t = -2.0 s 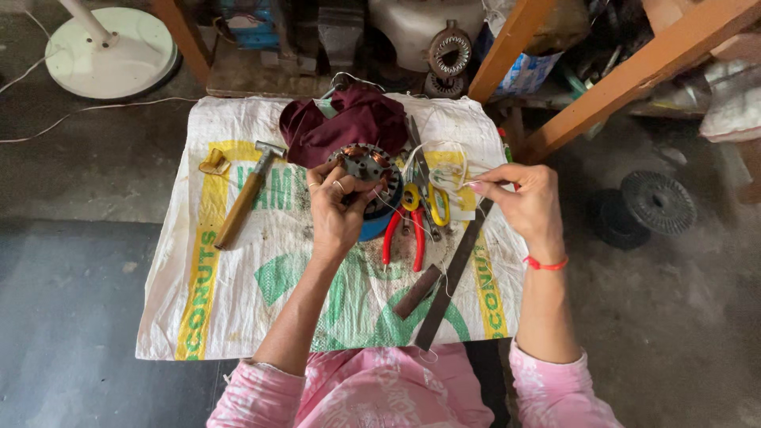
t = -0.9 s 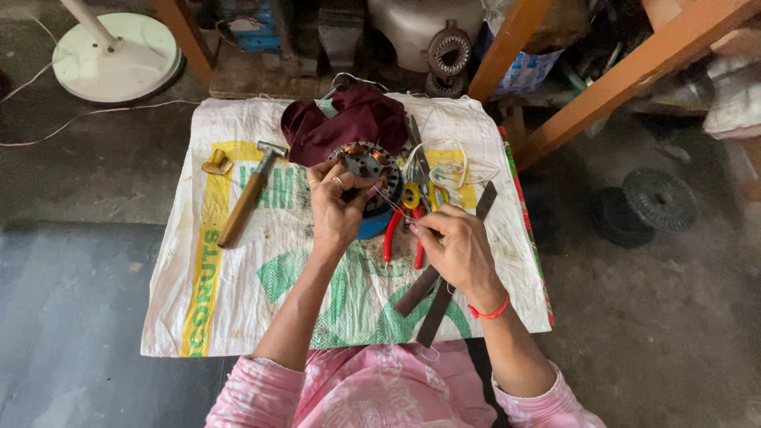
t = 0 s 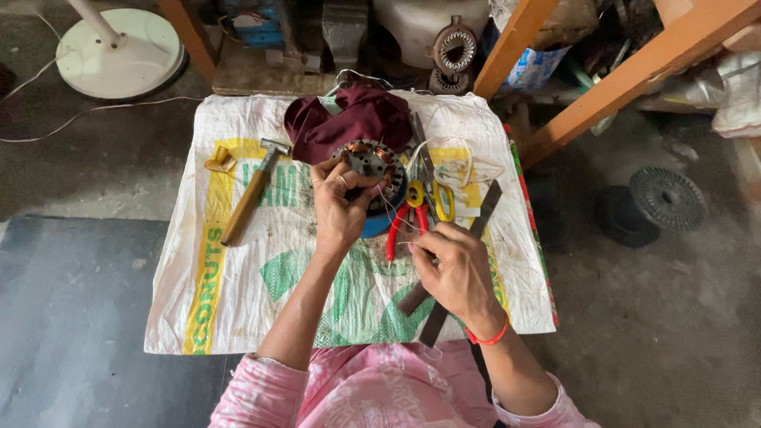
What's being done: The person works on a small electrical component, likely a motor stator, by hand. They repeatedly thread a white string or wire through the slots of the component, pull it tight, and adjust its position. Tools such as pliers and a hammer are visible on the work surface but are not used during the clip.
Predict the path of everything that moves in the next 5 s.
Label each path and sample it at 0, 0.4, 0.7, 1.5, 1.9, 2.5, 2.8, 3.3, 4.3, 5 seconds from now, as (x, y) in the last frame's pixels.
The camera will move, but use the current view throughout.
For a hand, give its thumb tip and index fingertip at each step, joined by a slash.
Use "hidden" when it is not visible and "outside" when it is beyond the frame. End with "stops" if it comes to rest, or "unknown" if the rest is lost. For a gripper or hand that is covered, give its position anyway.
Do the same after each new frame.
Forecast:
white string: (404, 226) (401, 223) (399, 216) (387, 203) (386, 204) (387, 205) (414, 212) (420, 216) (418, 215) (415, 155)
right hand: (414, 246)/(414, 245) (405, 238)/(411, 240) (406, 231)/(413, 235) (387, 217)/(398, 222) (388, 213)/(395, 220) (378, 213)/(396, 210) (401, 169)/(406, 161) (382, 165)/(376, 154) (422, 161)/(426, 151) (544, 112)/(537, 112)

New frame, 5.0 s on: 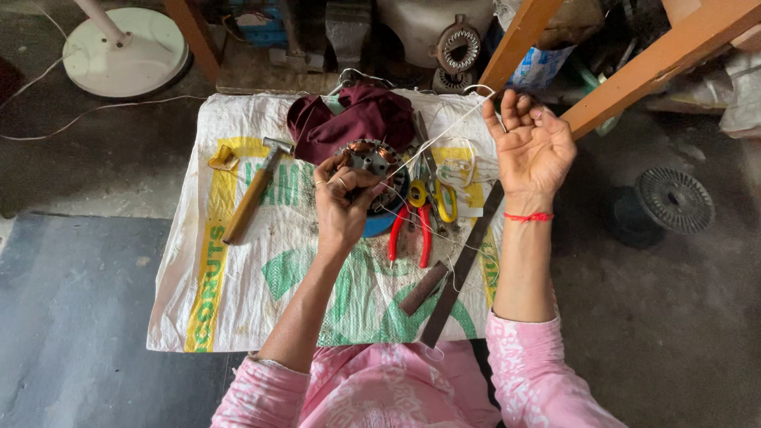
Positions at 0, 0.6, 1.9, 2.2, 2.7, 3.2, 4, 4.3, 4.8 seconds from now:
white string: (419, 155) (471, 190) (404, 201) (405, 216) (407, 201) (408, 200) (402, 195) (404, 198) (505, 190)
right hand: (550, 112)/(542, 112) (618, 134)/(614, 134) (406, 156)/(407, 161) (388, 173)/(391, 167) (413, 176)/(404, 173) (423, 203)/(421, 198) (400, 209)/(403, 212) (428, 208)/(425, 213) (673, 212)/(669, 212)

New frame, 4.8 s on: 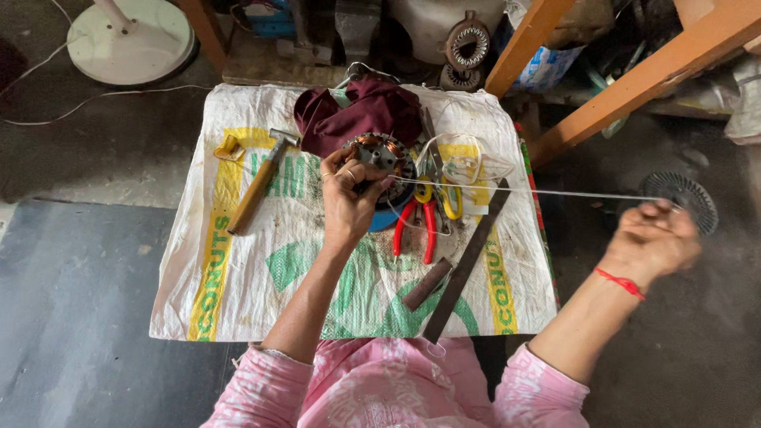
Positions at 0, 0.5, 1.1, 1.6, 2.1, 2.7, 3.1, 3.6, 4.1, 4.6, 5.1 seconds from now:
white string: (511, 190) (437, 224) (402, 195) (405, 198) (411, 199) (411, 201) (446, 198) (446, 214) (407, 184) (400, 193) (403, 180)
right hand: (679, 216)/(675, 216) (489, 182)/(489, 181) (387, 215)/(398, 209) (403, 241)/(401, 236) (436, 210)/(429, 180) (429, 224)/(427, 211) (492, 220)/(484, 220) (515, 222)/(510, 212) (409, 189)/(411, 170) (401, 199)/(407, 203) (409, 180)/(411, 186)

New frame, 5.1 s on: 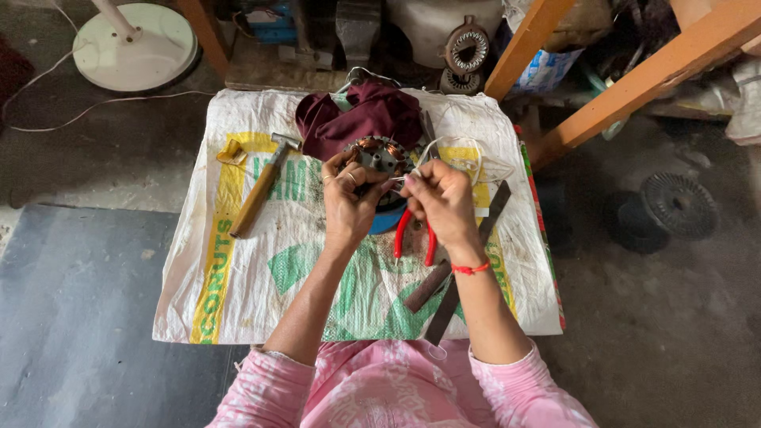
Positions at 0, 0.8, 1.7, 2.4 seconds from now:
white string: (401, 180) (476, 176) (430, 212) (400, 193)
right hand: (406, 179)/(409, 185) (520, 145)/(523, 151) (471, 185)/(488, 170) (397, 202)/(414, 194)

